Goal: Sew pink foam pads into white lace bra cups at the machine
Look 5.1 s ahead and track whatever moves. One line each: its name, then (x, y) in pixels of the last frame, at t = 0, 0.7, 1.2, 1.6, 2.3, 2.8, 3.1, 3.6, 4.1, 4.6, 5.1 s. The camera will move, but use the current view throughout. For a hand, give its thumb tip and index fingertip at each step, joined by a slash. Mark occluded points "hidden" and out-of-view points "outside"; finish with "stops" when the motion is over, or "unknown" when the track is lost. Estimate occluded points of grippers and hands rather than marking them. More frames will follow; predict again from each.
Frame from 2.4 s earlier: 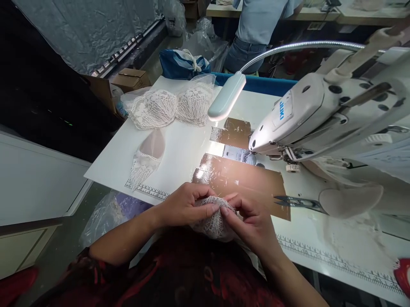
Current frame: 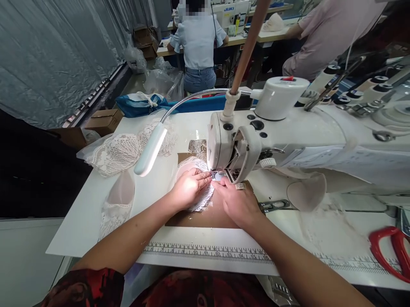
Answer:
white lace bra cup with pink pad: (195, 182) (194, 178) (166, 203) (159, 203) (159, 203) (158, 208) (144, 205) (128, 211) stops
white lace bra cup with pink pad: (119, 202) (119, 202) (119, 202) (102, 224) (192, 231) (211, 237) (209, 242) (206, 250) (198, 273) (193, 238) (185, 251)
left hand: (211, 185)/(215, 181) (207, 183)/(211, 171) (164, 189)/(165, 175) (78, 218)/(90, 219) (162, 263)/(164, 265) (169, 222)/(172, 208) (152, 214)/(149, 198) (167, 245)/(176, 237) (179, 287)/(187, 227) (171, 237)/(177, 241) (160, 230)/(166, 238)
right hand: (229, 195)/(212, 181) (226, 192)/(213, 185) (220, 190)/(214, 184) (215, 198)/(211, 187) (198, 226)/(199, 220) (220, 264)/(210, 238) unknown

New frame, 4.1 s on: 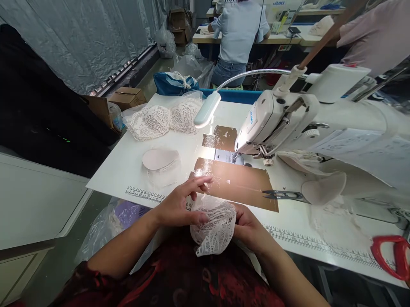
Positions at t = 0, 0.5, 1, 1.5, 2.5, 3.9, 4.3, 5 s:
white lace bra cup with pink pad: (215, 225) (210, 202) (205, 207) (205, 213) (218, 219) (216, 219) (221, 218) (183, 151)
left hand: (209, 220)/(216, 185) (200, 190)/(202, 196) (194, 181)/(196, 190) (199, 188)/(204, 195) (206, 212)/(202, 216) (220, 203)/(220, 207) (223, 204)/(221, 207) (195, 142)/(191, 151)
right hand: (217, 226)/(208, 217) (226, 192)/(225, 175) (250, 197)/(243, 179) (219, 201)/(221, 187) (224, 203)/(225, 206) (223, 201)/(226, 205) (227, 201)/(227, 204) (259, 181)/(254, 182)

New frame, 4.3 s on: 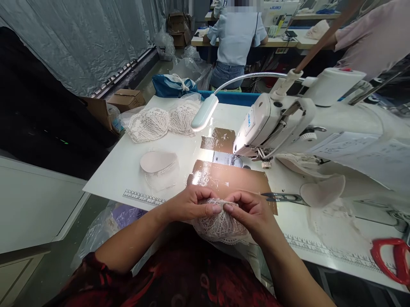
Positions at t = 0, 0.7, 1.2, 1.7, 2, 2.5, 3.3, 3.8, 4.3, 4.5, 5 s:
white lace bra cup with pink pad: (219, 222) (183, 151) (213, 164) (214, 162) (215, 161) (214, 160) (216, 193) (216, 191) (220, 190) (219, 192) (217, 186)
left hand: (221, 208)/(219, 211) (193, 145)/(189, 154) (233, 182)/(226, 184) (230, 171)/(233, 170) (229, 168)/(233, 166) (227, 167)/(231, 160) (220, 168)/(228, 160) (226, 172)/(213, 164) (224, 178)/(229, 173) (226, 179)/(232, 171) (222, 173)/(232, 164)
right hand: (225, 204)/(225, 208) (257, 185)/(252, 185) (239, 181)/(232, 183) (239, 178)/(230, 170) (241, 178)/(230, 168) (243, 179)/(231, 171) (239, 181)/(228, 179) (238, 182)/(227, 180) (242, 179)/(232, 178) (243, 179)/(231, 171) (242, 177)/(232, 169)

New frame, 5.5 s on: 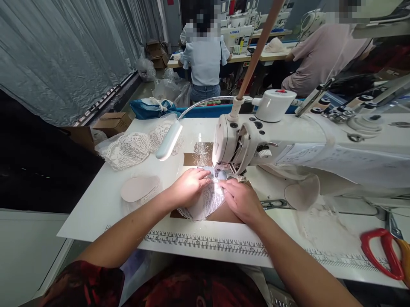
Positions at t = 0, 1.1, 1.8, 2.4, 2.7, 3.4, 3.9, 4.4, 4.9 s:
white lace bra cup with pink pad: (202, 198) (198, 194) (198, 194) (200, 198) (201, 198) (200, 199) (201, 199) (201, 198) (200, 188)
left hand: (206, 187)/(212, 182) (209, 204)/(220, 201) (209, 202)/(221, 199) (207, 195)/(218, 184) (206, 194)/(216, 183) (206, 196)/(219, 186) (206, 196)/(217, 185) (205, 194)/(216, 183) (203, 186)/(215, 175)
right hand: (228, 189)/(217, 185) (236, 213)/(223, 205) (237, 209)/(223, 200) (236, 208)/(223, 200) (235, 207)/(222, 200) (233, 207)/(223, 201) (231, 205)/(222, 201) (233, 206)/(222, 200) (229, 196)/(221, 194)

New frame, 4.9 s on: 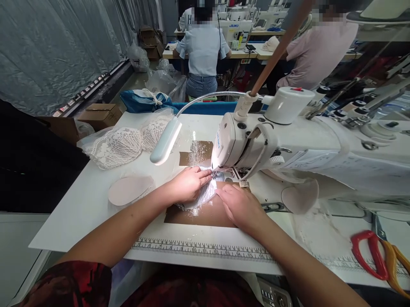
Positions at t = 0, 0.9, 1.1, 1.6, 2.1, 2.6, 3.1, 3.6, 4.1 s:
white lace bra cup with pink pad: (196, 190) (194, 176) (193, 176) (193, 175) (193, 175) (192, 175) (193, 172) (193, 196) (199, 203)
left hand: (200, 188)/(212, 177) (207, 183)/(203, 187) (207, 183)/(203, 186) (204, 188)/(213, 186) (206, 187)/(213, 186) (202, 188)/(214, 183) (201, 180)/(211, 174) (202, 188)/(200, 184) (207, 196)/(201, 196)
right hand: (227, 199)/(218, 196) (227, 190)/(217, 184) (226, 193)/(214, 185) (228, 198)/(213, 189) (230, 194)/(215, 185) (228, 193)/(214, 185) (225, 190)/(213, 183) (223, 191)/(213, 186) (223, 197)/(212, 194)

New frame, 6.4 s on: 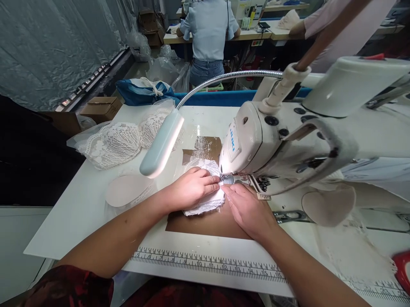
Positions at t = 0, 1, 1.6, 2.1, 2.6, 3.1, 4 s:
white lace bra cup with pink pad: (203, 188) (200, 178) (199, 177) (199, 176) stops
left hand: (211, 191)/(222, 187) (215, 201)/(221, 188) (214, 198)/(223, 188) (216, 197)/(222, 186) (215, 193)/(213, 191) (217, 196)/(219, 194) (215, 187)/(214, 190)
right hand: (233, 195)/(221, 187) (233, 191)/(221, 185) (231, 194)/(220, 185) (232, 193)/(221, 184) (232, 196)/(221, 190) (233, 196)/(219, 186) (227, 187)/(224, 182)

